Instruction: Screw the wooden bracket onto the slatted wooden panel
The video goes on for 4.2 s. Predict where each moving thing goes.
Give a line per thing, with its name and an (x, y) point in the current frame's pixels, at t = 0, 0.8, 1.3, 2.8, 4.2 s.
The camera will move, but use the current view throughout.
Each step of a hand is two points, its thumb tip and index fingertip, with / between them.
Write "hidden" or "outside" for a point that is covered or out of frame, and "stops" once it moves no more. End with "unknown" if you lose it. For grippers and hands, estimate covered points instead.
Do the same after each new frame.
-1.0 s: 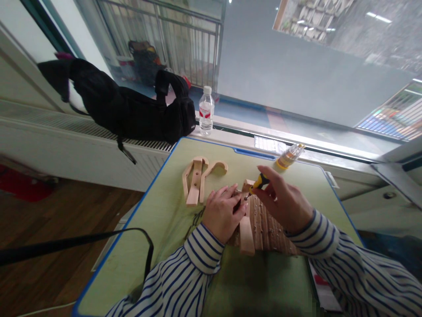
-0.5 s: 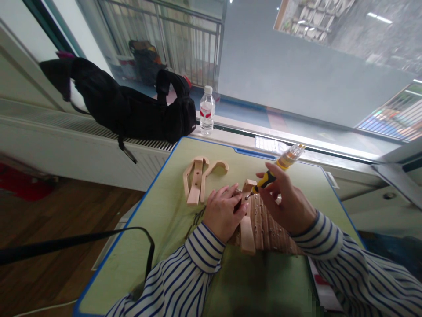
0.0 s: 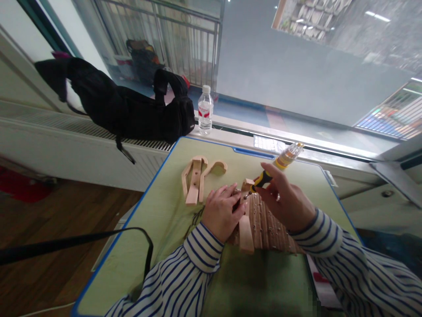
right hand: (261, 191)/(262, 165) (258, 191)/(261, 167) (265, 191)/(262, 165) (265, 191)/(273, 170) (257, 188)/(252, 170)

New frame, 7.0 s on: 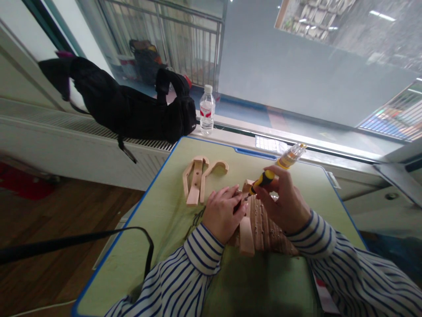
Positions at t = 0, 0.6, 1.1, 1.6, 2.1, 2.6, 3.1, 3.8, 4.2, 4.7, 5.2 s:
right hand: (259, 191)/(264, 171) (259, 192)/(263, 167) (261, 192)/(263, 169) (258, 194)/(266, 171) (259, 194)/(264, 169) (263, 192)/(264, 168) (260, 192)/(265, 174) (261, 196)/(256, 169) (258, 193)/(256, 174) (259, 190)/(262, 169) (264, 196)/(257, 170)

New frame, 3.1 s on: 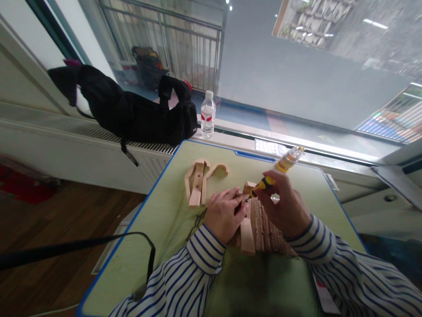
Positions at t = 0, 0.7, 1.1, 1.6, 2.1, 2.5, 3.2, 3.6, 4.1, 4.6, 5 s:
left hand: (245, 207)/(246, 198) (245, 206)/(246, 198) (245, 208)/(246, 200) (246, 206)/(247, 198) (244, 206)/(245, 199) (244, 207)/(246, 199) (245, 207)/(246, 198) (245, 207)/(247, 199) (245, 206)/(247, 200) (247, 205)/(246, 196) (243, 195)/(243, 186)
right hand: (259, 193)/(264, 177) (261, 198)/(256, 172) (258, 194)/(256, 177) (258, 191)/(261, 172) (263, 197)/(256, 173) (261, 194)/(256, 176) (259, 195)/(259, 176) (263, 194)/(259, 176) (259, 194)/(258, 175) (262, 193)/(260, 176) (264, 193)/(262, 175)

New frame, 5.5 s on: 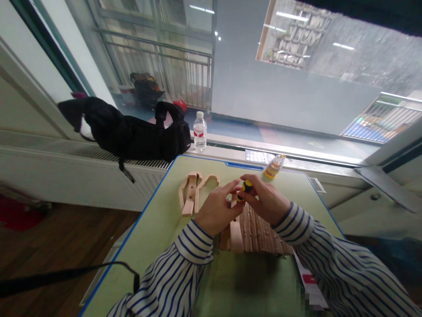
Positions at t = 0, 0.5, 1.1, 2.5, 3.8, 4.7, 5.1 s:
left hand: (243, 201)/(242, 180) (244, 196)/(244, 191) (243, 197)/(243, 189) (240, 197)/(242, 192) (239, 197)/(242, 192) (241, 200)/(243, 189) (242, 199)/(245, 190)
right hand: (242, 195)/(240, 180) (244, 189)/(239, 173) (246, 184)/(241, 181) (241, 186)/(239, 181) (242, 186)/(239, 182) (243, 188)/(243, 184) (244, 190)/(242, 183)

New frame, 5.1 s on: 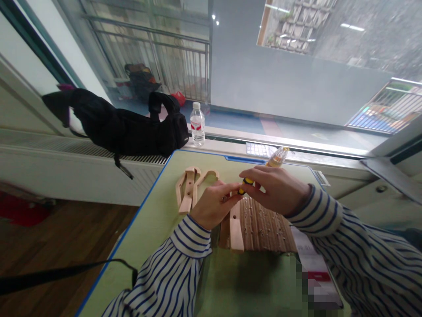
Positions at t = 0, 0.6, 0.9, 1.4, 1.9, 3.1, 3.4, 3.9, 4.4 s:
left hand: (241, 197)/(244, 186) (240, 197)/(246, 195) (243, 199)/(243, 189) (240, 197)/(243, 188) (240, 196)/(245, 191) (241, 197)/(244, 187) stops

